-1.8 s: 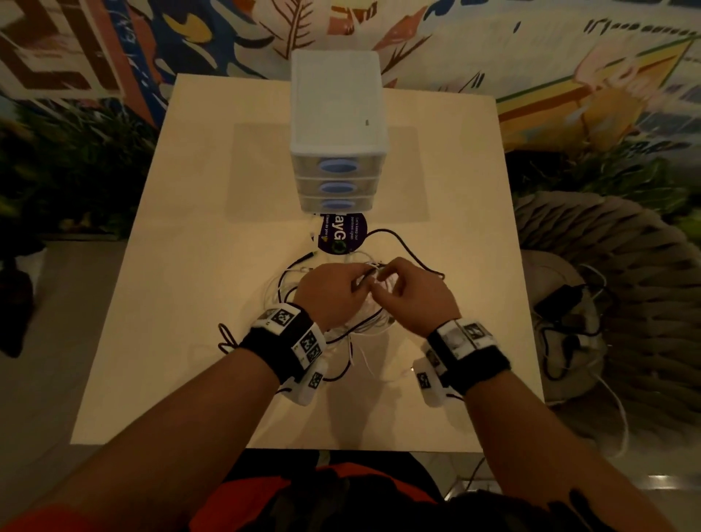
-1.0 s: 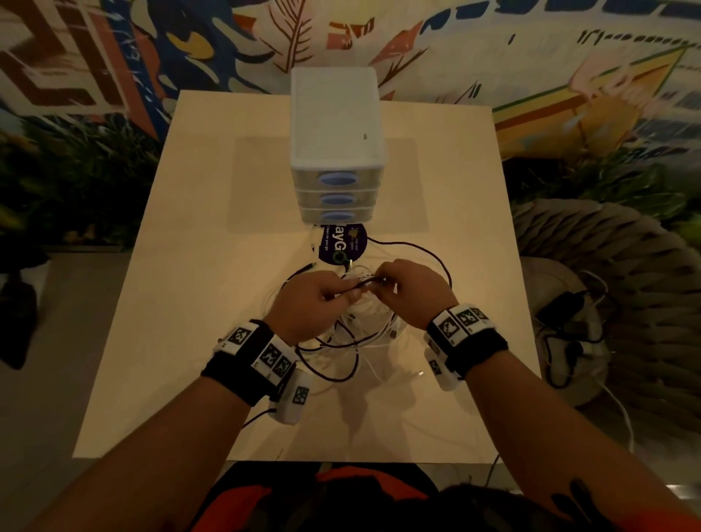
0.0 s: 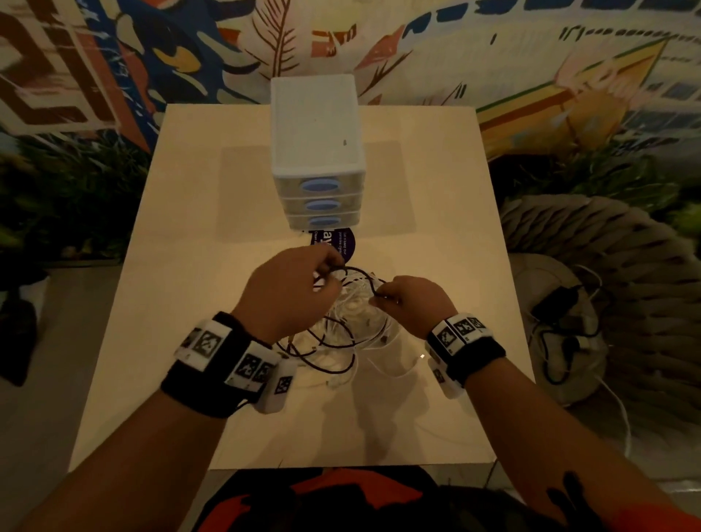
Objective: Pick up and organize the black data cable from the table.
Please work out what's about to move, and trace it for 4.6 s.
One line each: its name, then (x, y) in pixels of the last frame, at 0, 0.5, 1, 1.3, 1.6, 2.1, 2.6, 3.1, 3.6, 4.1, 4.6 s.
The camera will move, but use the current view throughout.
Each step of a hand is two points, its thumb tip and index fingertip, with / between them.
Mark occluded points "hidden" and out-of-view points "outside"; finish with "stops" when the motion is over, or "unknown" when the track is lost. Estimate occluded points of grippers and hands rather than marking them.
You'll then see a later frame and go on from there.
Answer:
black data cable: (353, 271) (357, 278) (329, 286) (330, 288) (372, 273) (317, 302) (347, 281) (366, 287) (348, 325) (341, 312) (327, 305)
tangle of white cables: (359, 310) (359, 310) (359, 310) (359, 310) (359, 310) (359, 310) (359, 310) (359, 310) (359, 310) (343, 307) (345, 304)
left hand: (334, 275)/(340, 265) (339, 253)/(338, 264) (268, 211)/(287, 218) (330, 245)/(322, 239) (389, 276)/(376, 256) (301, 255)/(304, 260) (359, 240)/(358, 238) (345, 256)/(348, 284) (340, 338)/(337, 337) (320, 321)/(329, 309) (308, 302)/(317, 296)
right hand: (371, 297)/(376, 296) (374, 294)/(380, 297) (388, 290)/(390, 295) (384, 280)/(376, 296) (360, 293)/(359, 298) (463, 239)/(455, 257) (362, 297)/(365, 281) (367, 280)/(364, 295) (369, 269)/(362, 284) (343, 315)/(356, 307) (360, 318)/(368, 295)

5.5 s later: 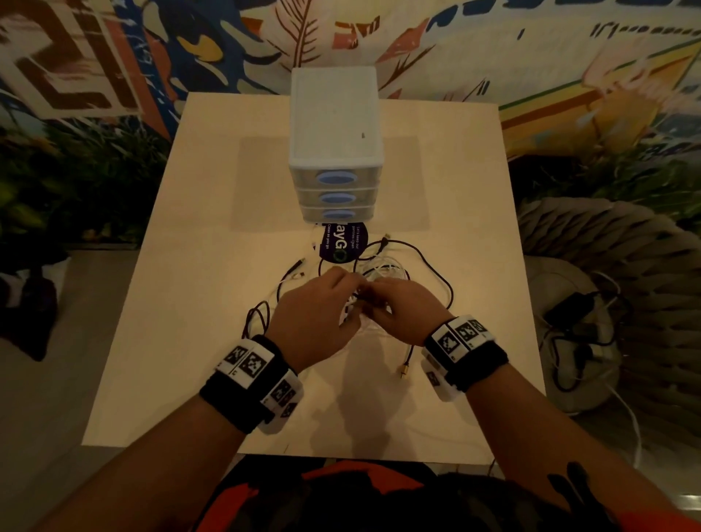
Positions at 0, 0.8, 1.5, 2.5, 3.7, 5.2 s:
black data cable: (361, 290) (347, 267) (321, 305) (316, 312) (298, 311) (260, 311)
tangle of white cables: (375, 280) (364, 288) (360, 291) (362, 294) (360, 292) (372, 287)
left hand: (358, 307)/(363, 287) (310, 281)/(316, 257) (302, 229)/(311, 224) (312, 237)/(319, 233) (270, 226)/(290, 230) (127, 157)/(147, 160)
right hand: (360, 303)/(358, 298) (374, 280)/(373, 281) (377, 282)/(374, 288) (380, 285)/(374, 295) (374, 274)/(371, 271) (318, 325)/(325, 328)

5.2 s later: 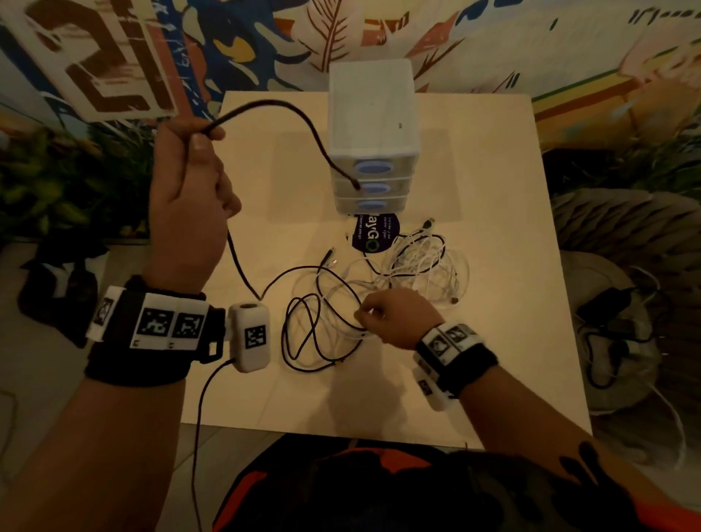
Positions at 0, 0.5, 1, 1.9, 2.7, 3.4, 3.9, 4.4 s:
black data cable: (307, 291) (282, 267) (294, 288) (316, 295) (303, 294) (309, 280) (318, 272) (333, 249)
left hand: (200, 141)/(219, 143) (144, 88)/(165, 105) (203, 70)/(218, 95) (250, 230)/(258, 231) (334, 343)/(336, 335) (356, 325)/(348, 317) (374, 316)/(366, 300) (367, 284)/(369, 259)
right hand: (356, 309)/(361, 313) (354, 312)/(366, 307) (380, 297)/(384, 303) (394, 291)/(403, 285) (400, 273)/(400, 274) (393, 275)/(391, 275) (390, 274)/(390, 273) (382, 271)/(389, 267)

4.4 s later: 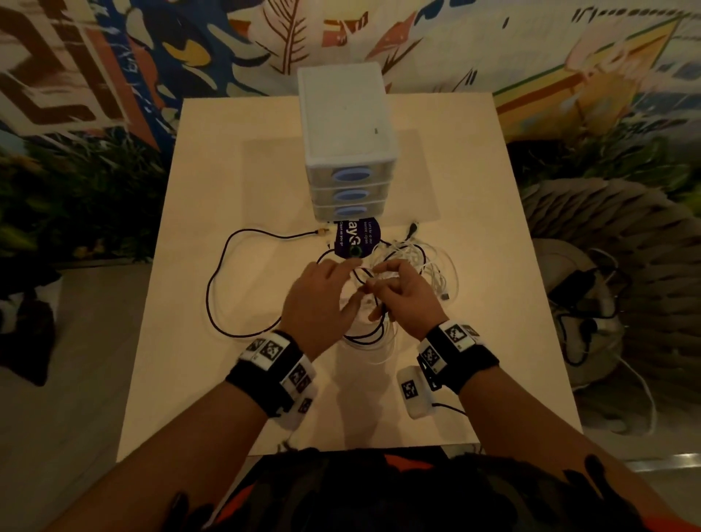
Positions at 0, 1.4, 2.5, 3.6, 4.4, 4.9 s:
black data cable: (320, 261) (342, 269) (352, 267) (354, 277) (365, 289) (376, 281)
tangle of white cables: (400, 274) (386, 282) (386, 282) (376, 285) (383, 289) (383, 289)
left hand: (358, 294)/(357, 269) (342, 272)/(334, 275) (353, 266)/(349, 264) (347, 273)/(344, 274) (331, 256)/(333, 252) (301, 241)/(304, 251)
right hand: (372, 279)/(377, 275) (411, 282)/(405, 295) (383, 296)/(384, 286) (364, 288)/(371, 261) (431, 271)/(432, 277) (492, 315)/(487, 327)

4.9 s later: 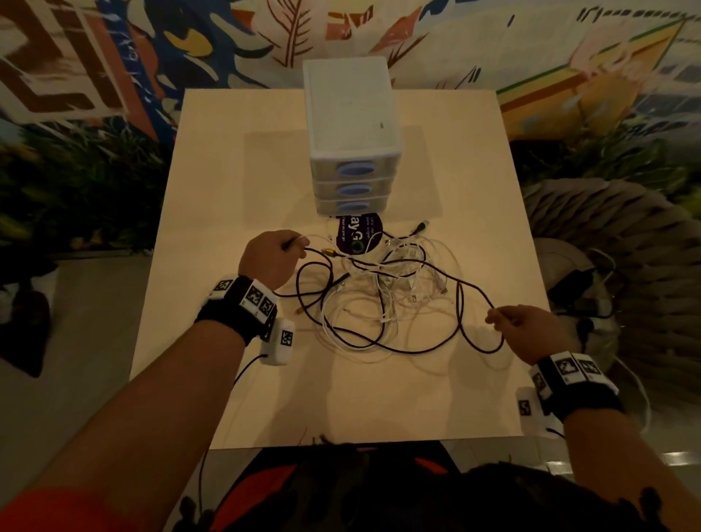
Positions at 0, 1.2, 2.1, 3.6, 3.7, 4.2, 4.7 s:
black data cable: (378, 276) (378, 342) (347, 314) (300, 266) (288, 257) (327, 266) (309, 246)
left hand: (304, 235)/(306, 245) (310, 327)/(315, 307) (344, 314)/(345, 305) (232, 204)/(242, 243) (196, 191)/(212, 233) (342, 274)/(345, 287) (262, 202)/(275, 213)
right hand: (492, 312)/(487, 324) (525, 270)/(545, 267) (353, 305)/(360, 319) (357, 316)/(354, 323) (370, 310)/(364, 317) (345, 303)/(340, 310) (372, 298)/(363, 301)

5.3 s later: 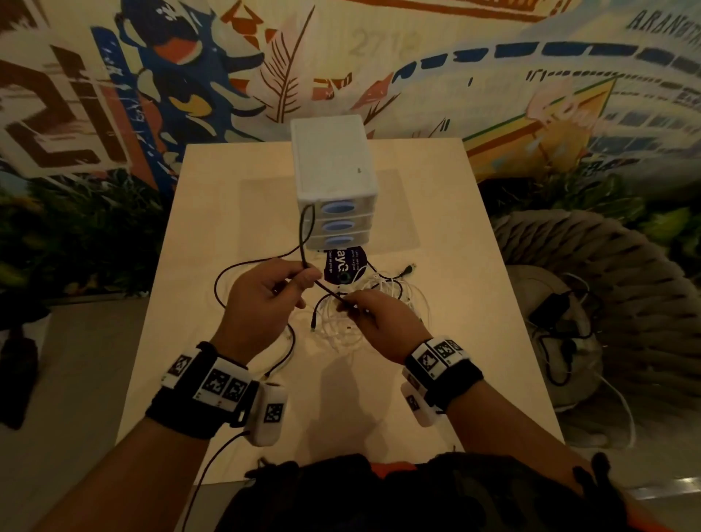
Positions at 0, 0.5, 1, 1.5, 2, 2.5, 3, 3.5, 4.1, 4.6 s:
black data cable: (309, 276) (291, 274) (285, 265) (268, 268) (257, 243) (264, 299) (249, 291) (200, 235) (260, 260) (409, 305)
left hand: (309, 270)/(316, 271) (258, 247)/(275, 257) (318, 274)/(312, 257) (308, 267)/(326, 268) (207, 227)/(233, 233) (275, 326)/(246, 314) (215, 274)/(213, 282) (117, 202)/(77, 230) (204, 214)/(178, 244) (382, 319)/(320, 323)
right hand: (352, 308)/(340, 302) (373, 319)/(366, 305) (349, 279)/(341, 275) (328, 290)/(323, 295) (338, 288)/(335, 291) (341, 289)/(350, 314) (319, 328)/(318, 336) (256, 306)/(281, 248) (314, 330)/(303, 332) (568, 180)/(556, 197)

